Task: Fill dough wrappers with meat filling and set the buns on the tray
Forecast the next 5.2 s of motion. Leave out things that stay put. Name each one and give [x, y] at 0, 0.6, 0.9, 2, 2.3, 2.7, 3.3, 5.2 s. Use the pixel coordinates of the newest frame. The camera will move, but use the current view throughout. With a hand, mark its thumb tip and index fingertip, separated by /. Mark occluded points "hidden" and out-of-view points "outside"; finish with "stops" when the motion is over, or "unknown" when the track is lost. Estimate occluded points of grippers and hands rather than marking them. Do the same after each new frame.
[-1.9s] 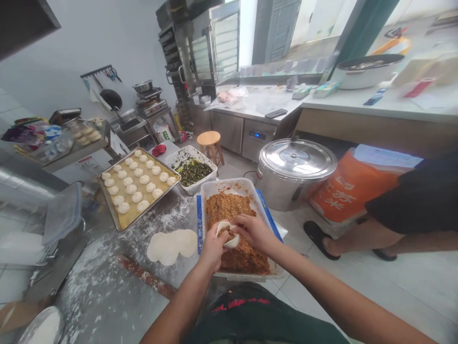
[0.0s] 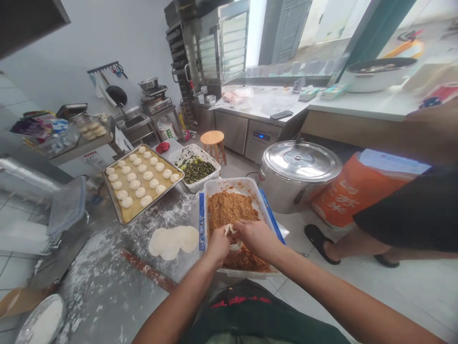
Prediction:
pleated meat bun: [232, 237] [231, 237] [231, 238] [221, 234] [219, 234] [218, 235] [217, 242] [205, 247]
left hand: [241, 235]/[241, 231] [234, 238]/[234, 225] [234, 240]/[237, 229] [209, 215]/[225, 226] [207, 214]/[223, 227] [204, 217]/[221, 228] [202, 224]/[219, 231] [191, 229]/[208, 239]
right hand: [238, 233]/[237, 232] [237, 232]/[236, 231] [237, 235]/[230, 230] [228, 235]/[220, 224] [226, 231]/[224, 229] [226, 234]/[222, 230] [223, 235]/[227, 237] [211, 240]/[217, 248]

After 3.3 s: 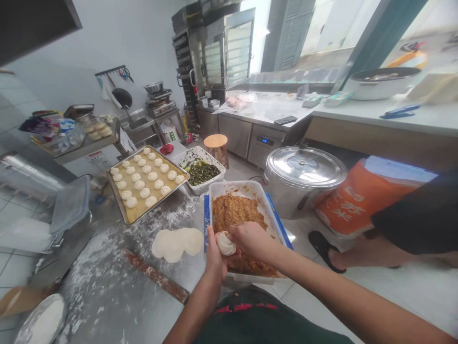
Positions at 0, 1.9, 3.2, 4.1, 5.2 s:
pleated meat bun: [226, 244] [214, 248] [213, 239] [217, 244] [219, 247]
left hand: [211, 225]/[228, 233] [200, 230]/[216, 240] [199, 222]/[222, 236] [204, 224]/[223, 239] [206, 225]/[226, 238]
right hand: [233, 237]/[236, 239] [221, 241]/[227, 249] [224, 231]/[222, 235] [228, 238]/[228, 242] [225, 240]/[230, 244]

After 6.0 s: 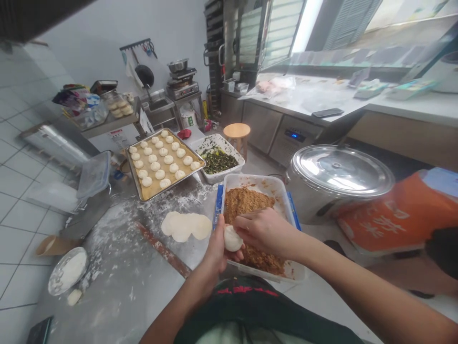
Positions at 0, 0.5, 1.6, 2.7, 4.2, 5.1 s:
pleated meat bun: [232, 239] [230, 240] [174, 226] [151, 191] stops
metal filling spatula: hidden hidden hidden hidden [296, 259] [270, 256]
left hand: [219, 216]/[240, 232] [218, 217]/[237, 233] [159, 216]/[176, 220] [156, 207]/[157, 209] unknown
right hand: [241, 230]/[247, 235] [234, 231]/[236, 236] [171, 222]/[172, 224] [152, 181]/[148, 175] [313, 266]/[307, 267] [276, 256]/[276, 262]

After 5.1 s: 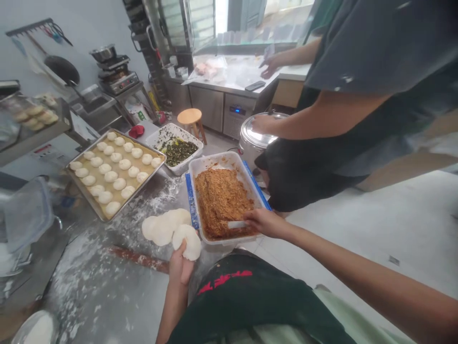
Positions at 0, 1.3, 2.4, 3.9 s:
round dough wrapper: [187, 242] [202, 238] [192, 223] [192, 239]
metal filling spatula: [242, 224] [221, 168] hidden hidden
left hand: [187, 239]/[186, 228] [194, 230]/[199, 225] [187, 216]/[190, 212] [184, 232]/[188, 227]
right hand: [247, 221]/[248, 226] [225, 169]/[228, 169] unknown

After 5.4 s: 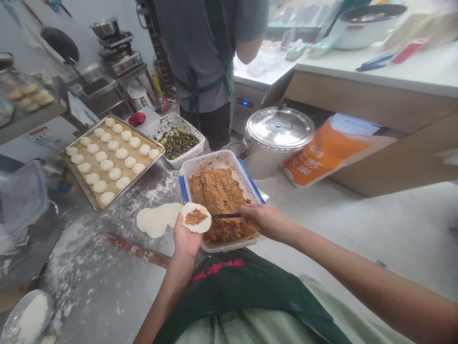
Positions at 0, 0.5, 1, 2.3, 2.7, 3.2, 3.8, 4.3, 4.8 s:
round dough wrapper: [196, 218] [192, 233] [191, 235] [193, 231] [205, 210] [191, 206] [201, 216] [199, 217] [203, 220]
metal filling spatula: [230, 215] [260, 225] [256, 224] hidden [214, 200] [209, 197] [211, 213] [240, 207] [230, 209]
left hand: [183, 212]/[193, 205] [182, 226]/[190, 219] [181, 228]/[187, 221] [181, 223]/[190, 219] [188, 203]/[199, 196] [176, 200]/[186, 193] [186, 202]/[199, 201] [188, 208]/[197, 204] [193, 211]/[201, 207]
right hand: [251, 218]/[240, 220] [271, 224]/[266, 228] [269, 222]/[262, 225] unknown

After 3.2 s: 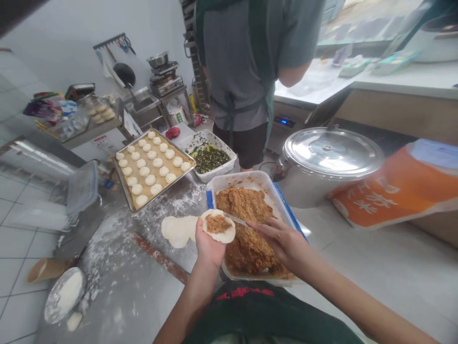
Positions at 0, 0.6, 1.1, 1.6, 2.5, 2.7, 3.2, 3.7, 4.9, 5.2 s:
round dough wrapper: [218, 226] [227, 238] [224, 238] [229, 243] [225, 231] [220, 228] [226, 228] [236, 233] [249, 248] [245, 235]
metal filling spatula: [240, 221] [240, 237] [273, 238] [262, 238] [242, 236] [242, 230] [247, 233] [298, 254] [320, 281] [320, 281]
left hand: [203, 216]/[214, 211] [213, 220]/[226, 221] [214, 226]/[224, 225] [218, 230]/[227, 228] [212, 219]/[223, 217] [206, 218]/[219, 214] [212, 216]/[225, 213] [236, 226]/[235, 218] [257, 242]/[254, 229] [245, 224]/[244, 215]
right hand: [263, 237]/[243, 226] [267, 247]/[241, 235] [288, 252]/[266, 246] unknown

